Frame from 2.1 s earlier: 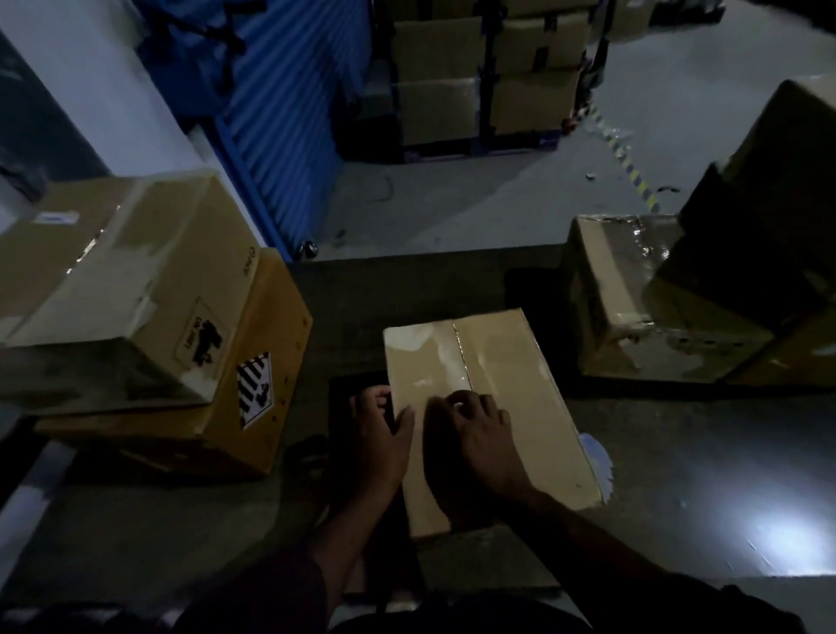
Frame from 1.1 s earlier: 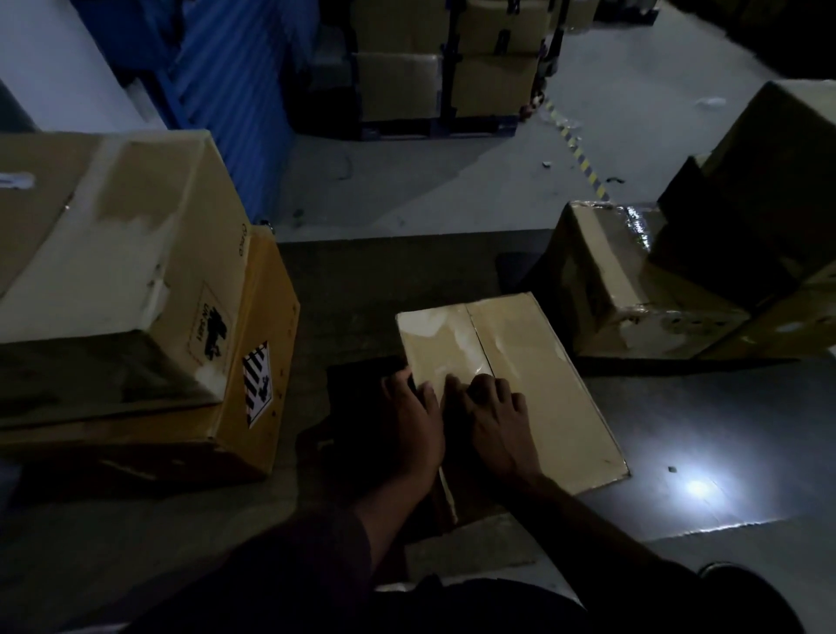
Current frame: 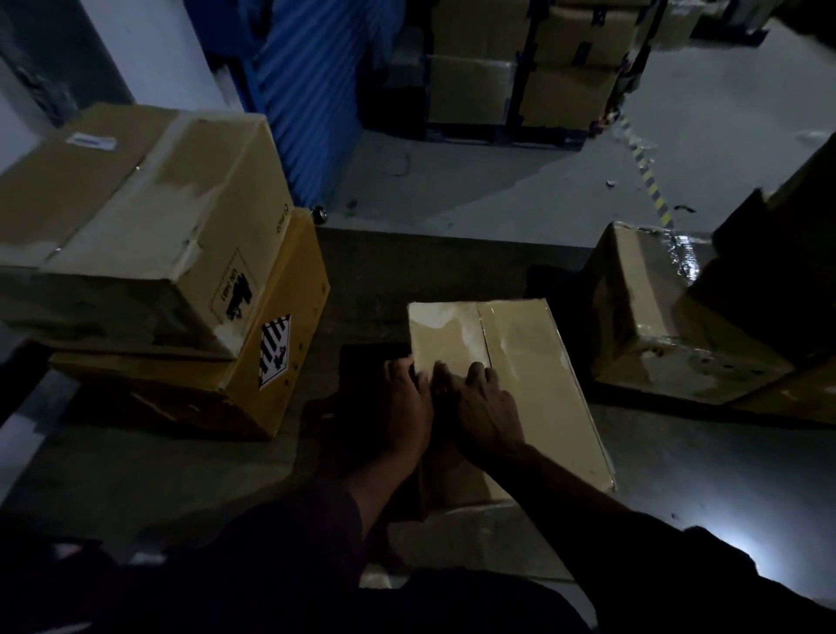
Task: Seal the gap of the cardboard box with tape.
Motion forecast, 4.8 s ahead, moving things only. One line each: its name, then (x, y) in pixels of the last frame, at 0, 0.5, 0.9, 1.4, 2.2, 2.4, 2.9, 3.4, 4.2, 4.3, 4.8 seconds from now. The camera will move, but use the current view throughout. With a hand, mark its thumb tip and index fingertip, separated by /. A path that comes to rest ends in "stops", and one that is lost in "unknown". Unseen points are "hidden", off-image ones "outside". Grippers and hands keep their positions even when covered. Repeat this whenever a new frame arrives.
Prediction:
right hand: (439, 399)/(445, 357) (441, 407)/(443, 361) (429, 372)/(443, 337) (466, 378)/(479, 343) (442, 379)/(454, 339) (445, 398)/(455, 356) (456, 377)/(467, 338) (448, 383)/(463, 347) (446, 395)/(442, 351) (454, 382)/(454, 339) (442, 402)/(451, 354)

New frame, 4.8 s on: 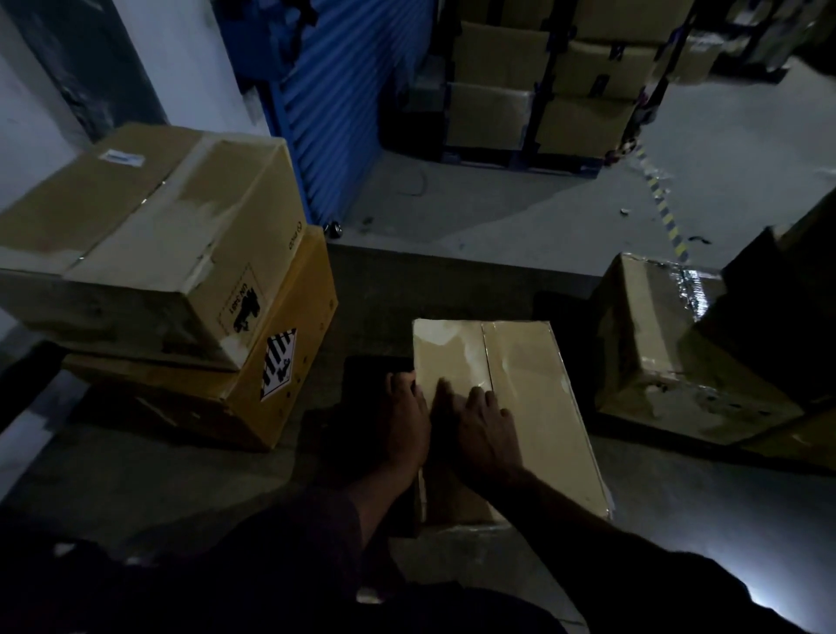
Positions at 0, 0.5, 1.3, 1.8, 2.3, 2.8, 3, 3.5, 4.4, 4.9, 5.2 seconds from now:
right hand: (439, 425)/(451, 377) (447, 400)/(458, 361) (433, 416)/(443, 372) (450, 407)/(449, 370) (451, 398)/(455, 370) (445, 372)/(446, 375) (440, 379)/(448, 369) (450, 409)/(451, 400) (451, 397)/(454, 377) (452, 401)/(456, 384) (452, 400)/(449, 372)

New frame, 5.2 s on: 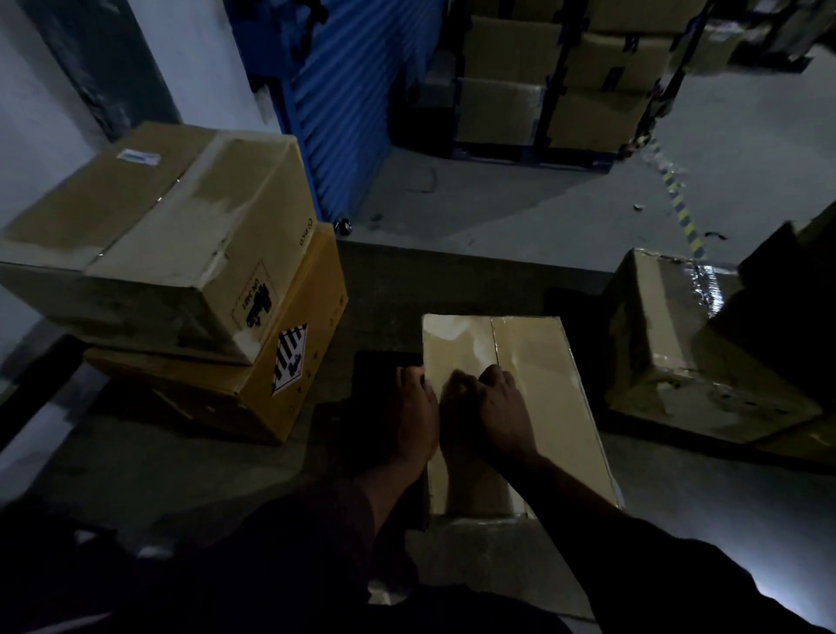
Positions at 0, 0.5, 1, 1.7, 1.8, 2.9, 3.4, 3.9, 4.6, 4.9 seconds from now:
left hand: (427, 378)/(424, 367) (428, 378)/(425, 368) (428, 379)/(425, 370) (428, 378)/(426, 371) (428, 377)/(425, 369) (453, 376)/(452, 367) (458, 372)/(457, 372) (458, 371)/(455, 366) (447, 359)/(441, 360) (425, 367)/(425, 384)
right hand: (461, 396)/(458, 368) (467, 390)/(467, 368) (463, 409)/(463, 398) (462, 367)/(462, 368) (464, 367)/(466, 365) (476, 412)/(477, 427) (479, 412)/(481, 426) stops

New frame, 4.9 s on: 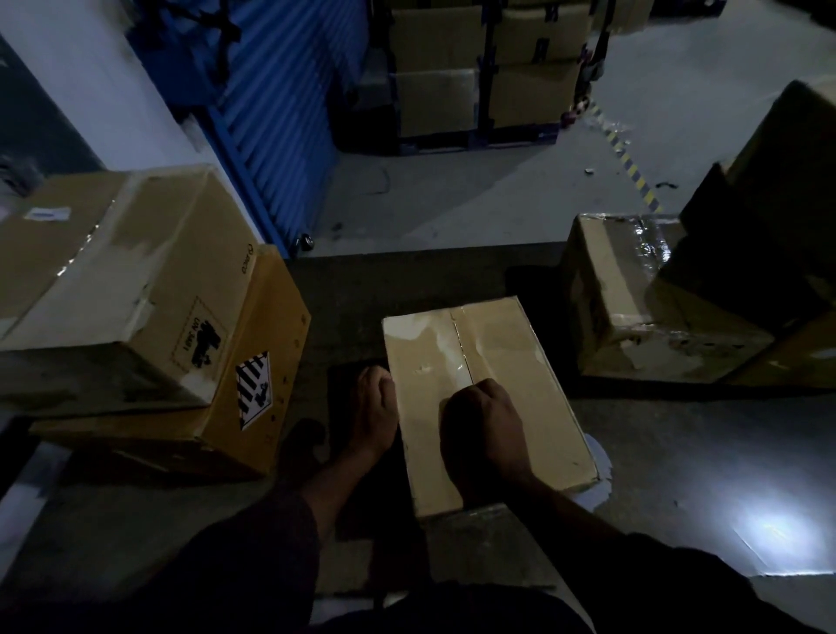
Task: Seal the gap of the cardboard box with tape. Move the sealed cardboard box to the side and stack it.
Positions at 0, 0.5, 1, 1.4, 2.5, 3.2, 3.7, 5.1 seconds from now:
tan cardboard box with clear tape and torn corner patch: (483, 405) (483, 405) (474, 383) (560, 303) (701, 247) stops
tan cardboard box with pale band and black printed mark: (127, 285) (127, 285) (127, 285) (127, 285) (127, 285) (127, 285) (127, 285) (463, 382)
left hand: (388, 373)/(393, 389) (375, 403)/(353, 383) (397, 384)/(405, 389) (464, 299)/(482, 306) (674, 212)/(639, 205) (407, 218)/(384, 203) outside (394, 398)/(373, 389)
right hand: (448, 402)/(457, 417) (491, 404)/(504, 381) (523, 370)/(584, 344) (621, 301)/(703, 273) (743, 221)/(731, 238) (416, 247)/(413, 252) (107, 293)/(154, 291) (544, 375)/(549, 338)

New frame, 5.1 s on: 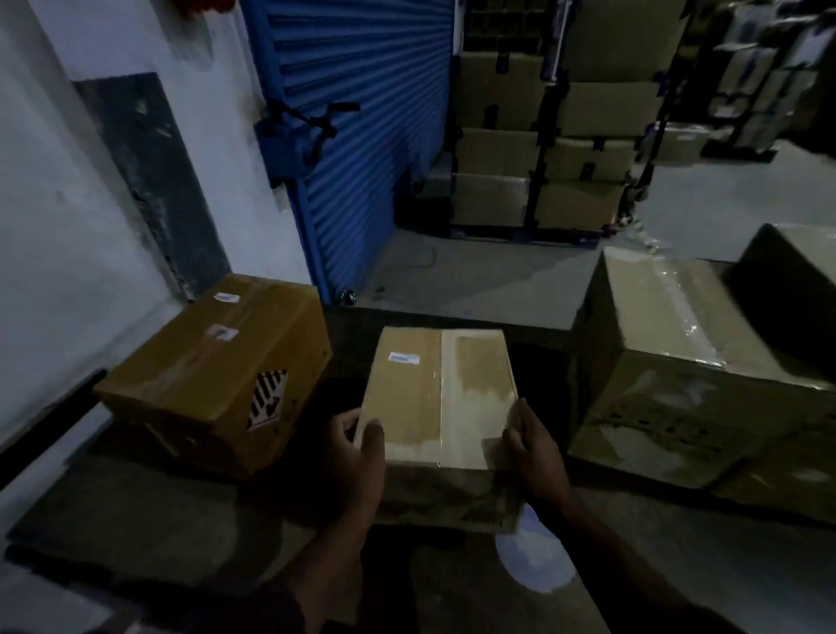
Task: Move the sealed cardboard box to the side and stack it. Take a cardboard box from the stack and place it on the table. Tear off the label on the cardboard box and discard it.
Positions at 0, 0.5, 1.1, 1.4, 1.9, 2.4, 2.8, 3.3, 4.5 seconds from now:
tan cardboard box with pale band and black printed mark: (440, 425) (453, 459) (462, 465) stops
small white barcode label: (404, 358) (404, 358) (404, 397) (403, 397) (402, 398) (399, 401) (421, 407) (471, 435) outside
left hand: (375, 420)/(360, 410) (408, 459)/(377, 440) (405, 444)/(378, 422) (404, 446)/(380, 424) (401, 445)/(379, 423) (400, 443)/(379, 424) (406, 445)/(377, 419) (467, 444)/(457, 433) outside
right hand: (508, 429)/(520, 399) (486, 478)/(498, 450) (429, 398)/(429, 405) (424, 405)/(426, 408) (417, 418)/(426, 408) (412, 423)/(421, 417) (442, 417)/(448, 420) (490, 448)/(510, 447) outside

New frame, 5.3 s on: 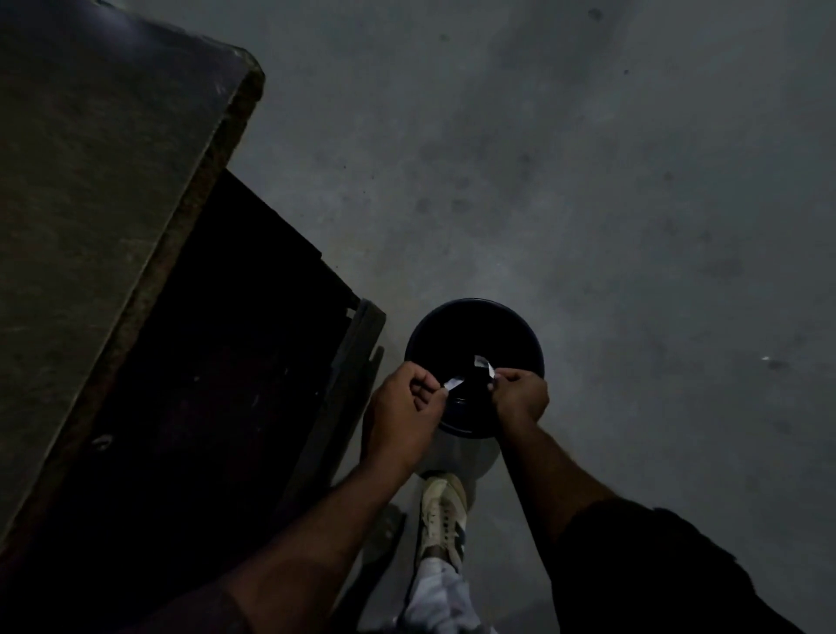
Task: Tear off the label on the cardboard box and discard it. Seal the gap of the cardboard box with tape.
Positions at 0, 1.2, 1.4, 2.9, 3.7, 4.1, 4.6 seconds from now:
left hand: (442, 389)/(434, 391) (334, 343)/(333, 348) unknown
right hand: (494, 381)/(493, 374) (371, 334)/(370, 337) outside unknown

